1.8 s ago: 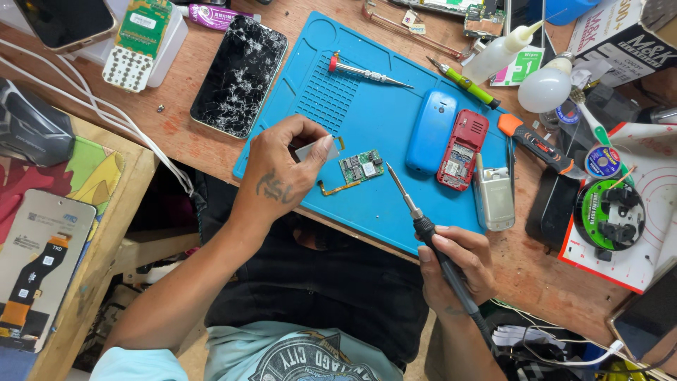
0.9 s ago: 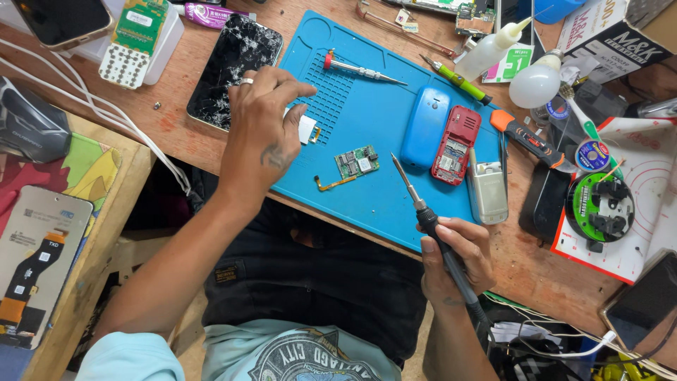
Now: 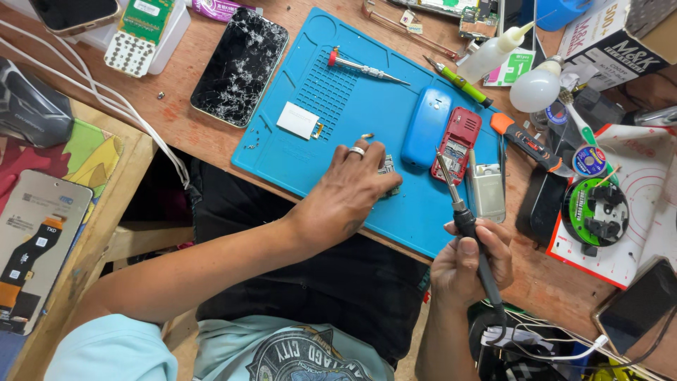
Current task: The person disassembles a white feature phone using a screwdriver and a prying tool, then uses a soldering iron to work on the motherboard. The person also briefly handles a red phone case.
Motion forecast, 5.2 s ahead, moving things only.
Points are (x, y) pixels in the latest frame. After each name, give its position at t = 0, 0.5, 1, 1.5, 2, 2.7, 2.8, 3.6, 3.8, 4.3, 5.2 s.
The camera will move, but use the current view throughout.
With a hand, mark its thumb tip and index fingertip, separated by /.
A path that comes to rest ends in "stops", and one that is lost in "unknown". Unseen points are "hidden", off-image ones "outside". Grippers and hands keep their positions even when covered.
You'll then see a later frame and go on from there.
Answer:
thin orange flex cable: (334, 181) (334, 181) (370, 148) (373, 147) (370, 145) stops
grey-handled soldering iron: (464, 222) (457, 222) (448, 222) (409, 231) (396, 226) stops
left hand: (364, 190)/(390, 182) (372, 172)/(370, 132) (369, 156)/(368, 143) (365, 160)/(375, 129) (365, 159)/(375, 133) (365, 159)/(374, 134) (365, 159)/(374, 134) (365, 158)/(371, 135) stops
right hand: (469, 241)/(480, 230) (460, 240)/(472, 228) (451, 238)/(463, 228) (403, 245)/(419, 237) (390, 240)/(401, 233) stops

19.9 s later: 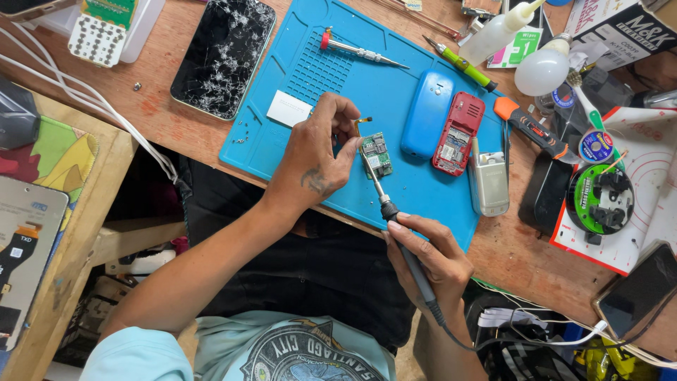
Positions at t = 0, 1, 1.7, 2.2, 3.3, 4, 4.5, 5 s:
small green phone motherboard: (376, 156) (375, 155) (374, 155) (374, 155) (374, 155) (354, 147) (364, 131) (367, 132)
thin orange flex cable: (358, 122) (357, 120) (348, 118) (327, 101) (314, 67) stops
grey-handled soldering iron: (390, 212) (391, 211) (427, 222) (454, 225) (454, 226) (458, 226) stops
left hand: (361, 140)/(354, 118) (361, 137)/(354, 115) (359, 137)/(355, 108) (335, 114)/(323, 83) (373, 178)/(365, 125) (348, 165)/(375, 117) (357, 165)/(360, 103) (367, 150)/(365, 118)
right hand: (386, 234)/(394, 225) (389, 234)/(393, 224) (418, 240)/(438, 231) (448, 242)/(467, 234) (454, 244)/(470, 233) (461, 244)/(475, 233) stops

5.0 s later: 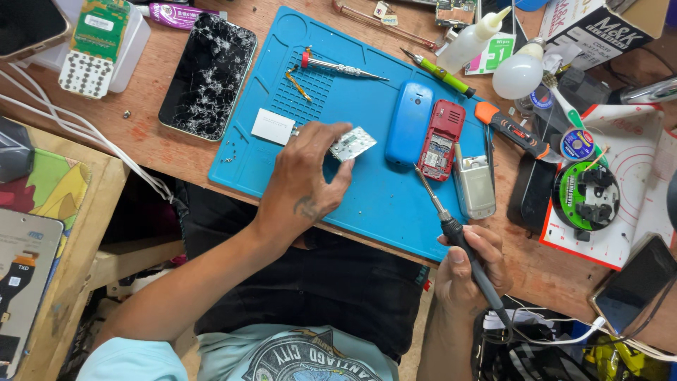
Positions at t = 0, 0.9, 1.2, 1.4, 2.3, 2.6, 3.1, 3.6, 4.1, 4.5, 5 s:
small green phone motherboard: (352, 144) (337, 151) (339, 158) (337, 156) (332, 154) (333, 151) (201, 117) (97, 53) (110, 64) (103, 64) (93, 59)
left hand: (353, 161)/(349, 131) (321, 158)/(329, 130) (320, 170)/(329, 137) (319, 172)/(324, 133) (318, 172)/(318, 133) (318, 176)/(318, 131) (187, 141)/(189, 117) (58, 60)/(60, 57) (77, 59)/(60, 56) (129, 84)/(81, 57) (122, 75)/(60, 60)
right hand: (456, 250)/(469, 235) (462, 249)/(474, 236) (464, 248)/(477, 235) (465, 247)/(477, 235) (463, 248)/(477, 235) (465, 246)/(478, 233) (466, 240)/(476, 229) (465, 238)/(474, 227) (461, 241)/(470, 230) stops

